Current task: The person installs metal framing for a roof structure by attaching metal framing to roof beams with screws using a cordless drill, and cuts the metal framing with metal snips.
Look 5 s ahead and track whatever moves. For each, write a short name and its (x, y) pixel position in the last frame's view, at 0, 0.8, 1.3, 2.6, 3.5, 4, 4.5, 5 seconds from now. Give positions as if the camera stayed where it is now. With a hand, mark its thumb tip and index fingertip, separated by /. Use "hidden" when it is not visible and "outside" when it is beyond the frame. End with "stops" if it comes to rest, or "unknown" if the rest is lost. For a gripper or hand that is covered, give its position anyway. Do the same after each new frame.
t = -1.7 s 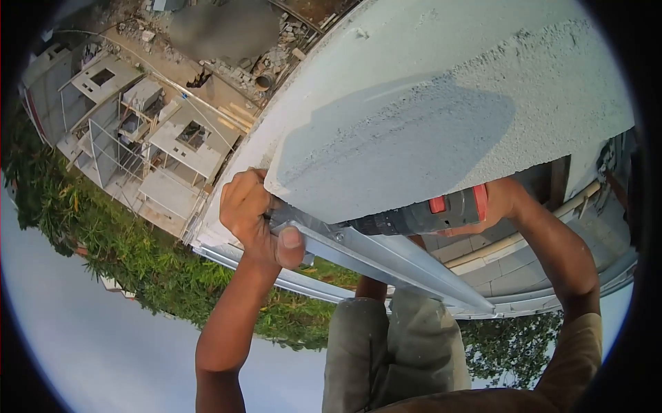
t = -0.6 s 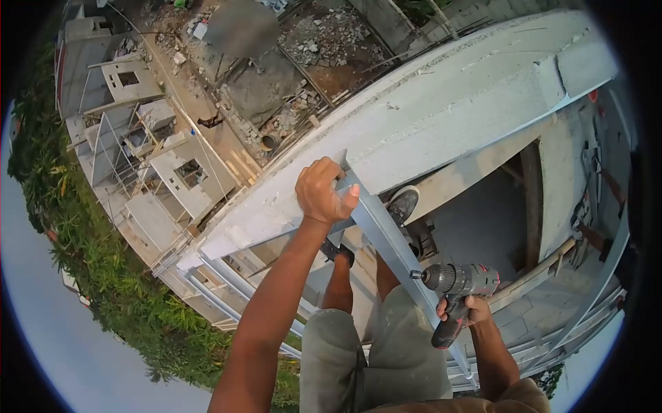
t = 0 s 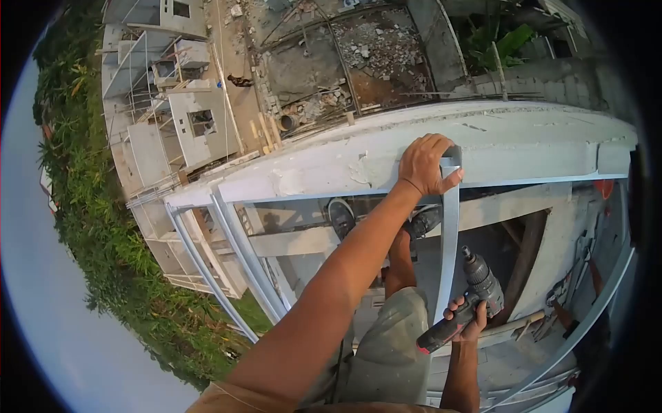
black and red cordless drill: (479, 292) (412, 335) (445, 328) outside hidden hidden hidden hidden
left hand: (462, 172)/(450, 147) (466, 168)/(452, 152) (468, 168)/(452, 151) (467, 166)/(451, 150) (494, 177)/(471, 141) unknown
right hand: (488, 301)/(463, 297) (413, 341)/(397, 334) (434, 338)/(429, 328) outside/(480, 412) (602, 333)/(601, 330) unknown

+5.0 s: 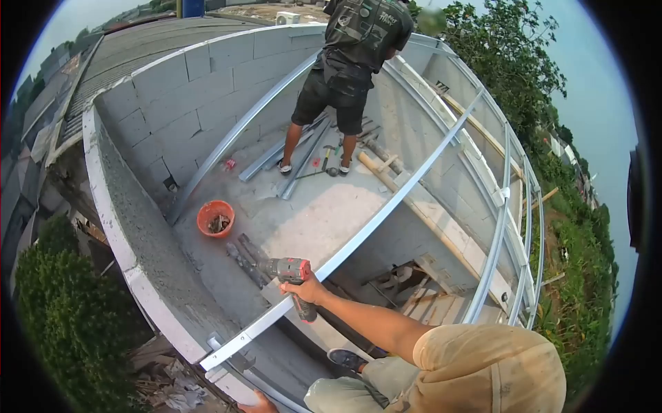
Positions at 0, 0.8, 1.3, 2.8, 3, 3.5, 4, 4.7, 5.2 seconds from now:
black and red cordless drill: (293, 274) (284, 273) (279, 267) (283, 174) (286, 173) (267, 157) (310, 165) (318, 193) (321, 196)
left hand: (258, 388)/(237, 396) (254, 373)/(232, 380) (260, 391)/(240, 399) (146, 263)/(124, 277) (146, 258)/(124, 272) (149, 256)/(134, 273) (172, 217)/(157, 234) (190, 182)/(181, 194) (242, 145)/(232, 150)
right hand: (283, 286)/(284, 278) (277, 282)/(277, 276) (268, 283)/(269, 274) (282, 176)/(284, 176) (286, 171)/(289, 171) (267, 154)/(273, 156) (309, 162)/(313, 166) (305, 191)/(310, 197) (317, 191)/(326, 194)

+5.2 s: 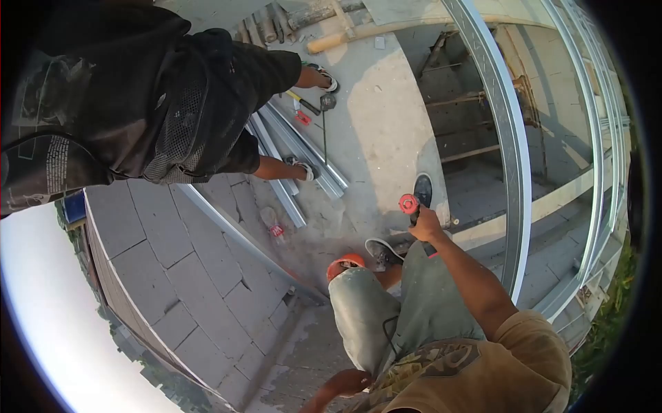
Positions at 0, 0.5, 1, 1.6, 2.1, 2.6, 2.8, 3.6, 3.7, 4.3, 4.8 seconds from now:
black and red cordless drill: (411, 206) (383, 160) (388, 166) stops
green-handled metal snips: (283, 68) (283, 68) (283, 68) hidden hidden (306, 87) (338, 102) (382, 131) stops
short silver metal channel: (271, 151) (271, 151) (271, 151) (271, 151) (271, 151) (271, 151) (271, 151) (271, 151) (270, 147) (276, 172) (302, 187)
left hand: (372, 383)/(367, 382) (330, 144)/(324, 144) (309, 102)/(303, 101) (302, 77)/(294, 73) (295, 70)/(292, 67) (315, 111)/(322, 117) (333, 142)/(336, 146) (290, 183)/(287, 183) (287, 183)/(282, 183) (282, 185)/(279, 185) (322, 237)/(320, 239)
right hand: (411, 225)/(417, 206) (388, 172)/(389, 154) (395, 175)/(392, 159) (375, 112)/(379, 103) (375, 112)/(379, 103) (374, 113)/(378, 103) (371, 116)/(376, 107) (370, 150)/(374, 151) (371, 149)/(376, 151) (373, 148)/(378, 149) (358, 164)/(377, 143)

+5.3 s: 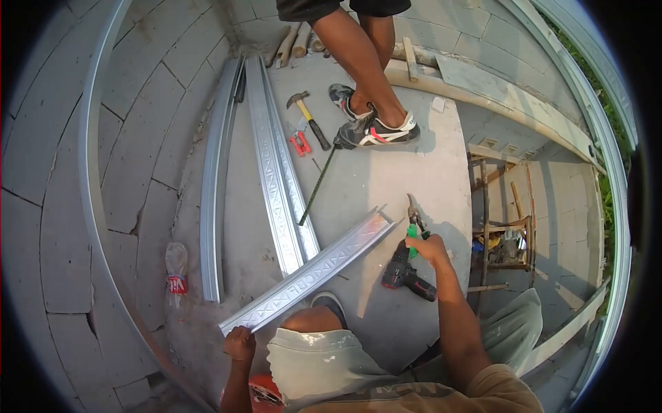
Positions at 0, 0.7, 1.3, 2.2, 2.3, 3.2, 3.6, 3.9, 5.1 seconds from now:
green-handled metal snips: (414, 227) (388, 259) (384, 267) (387, 262) (387, 264) (389, 280) (391, 256) (414, 254) (395, 264)
short silver metal channel: (308, 276) (304, 270) (306, 269) (303, 269) (302, 268) (315, 268) (287, 233) (310, 212) (311, 232)
left hand: (249, 333)/(249, 335) (355, 254)/(334, 230) (353, 260)/(342, 234) (359, 261)/(345, 235) (359, 261)/(345, 236) (347, 274)/(344, 260) (347, 246)/(345, 223) (365, 238)/(356, 215) (365, 255)/(369, 219)
right hand: (407, 245)/(419, 244) (387, 284)/(388, 282) (387, 293)/(388, 284) (392, 288)/(391, 281) (389, 288)/(389, 282) (394, 308)/(398, 299) (394, 285)/(395, 278) (409, 278)/(419, 271) (396, 286)/(404, 283)

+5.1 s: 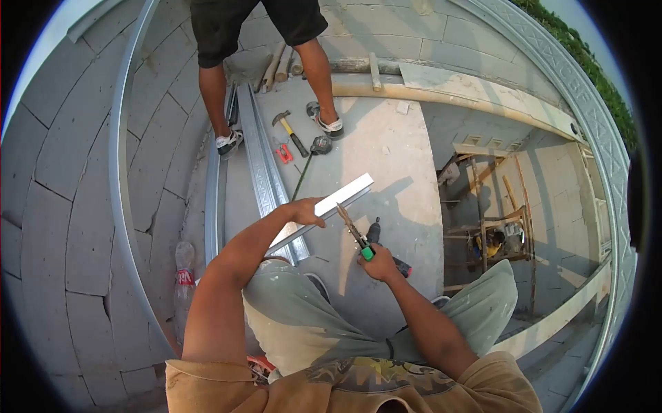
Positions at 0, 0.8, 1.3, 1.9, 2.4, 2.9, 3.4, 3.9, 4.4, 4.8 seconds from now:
green-handled metal snips: (358, 236) (352, 233) (356, 225) (355, 213) (356, 220) (364, 213) (360, 218) stops
short silver metal channel: (295, 224) (271, 222) (279, 217) (288, 209) (284, 212) (304, 203) (285, 213) (274, 217) (285, 216) (289, 215)
left hand: (325, 225)/(331, 200) (309, 220)/(315, 209) (320, 211)/(331, 189) (321, 199)/(328, 175) (321, 203)/(333, 178) (323, 201)/(327, 178) (321, 205)/(332, 183) (318, 209)/(330, 188) (323, 211)/(336, 187) (325, 210)/(338, 186)
right hand: (360, 255)/(368, 254) (353, 257)/(356, 255) (358, 248)/(363, 243) (360, 239)/(362, 229) (358, 241)/(363, 236) (362, 230)/(372, 228) (360, 246)/(370, 237) (359, 245)/(367, 242) (358, 241)/(362, 244) (361, 242)/(369, 240)

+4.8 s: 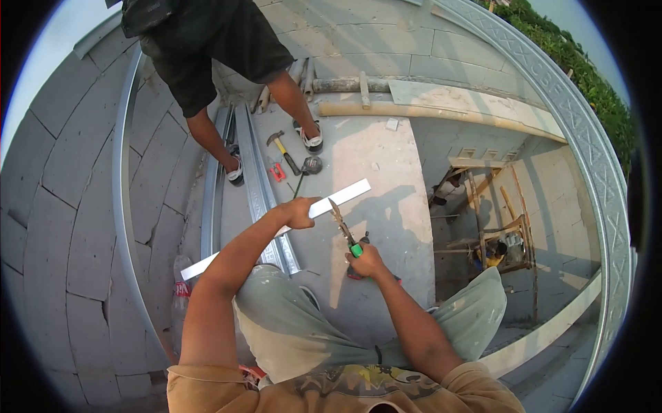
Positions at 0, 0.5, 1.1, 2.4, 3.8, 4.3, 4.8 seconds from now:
green-handled metal snips: (346, 232) (341, 231) (326, 227) (332, 235) (359, 221) (360, 215) (347, 237)
short silver metal channel: (277, 228) (269, 229) (267, 225) (264, 225) (308, 218) (307, 212) (288, 234)
left hand: (310, 223)/(324, 201) (304, 223)/(316, 198) (295, 213)/(294, 199) (299, 219)/(301, 204) (314, 226)/(317, 217) (315, 221)/(320, 209) (310, 232)/(305, 226)
right hand: (346, 253)/(355, 252) (342, 250)/(351, 252) (334, 258)/(340, 248) (338, 258)/(344, 264) (375, 244)/(375, 240) (378, 240)/(380, 231) (353, 259)/(364, 256)

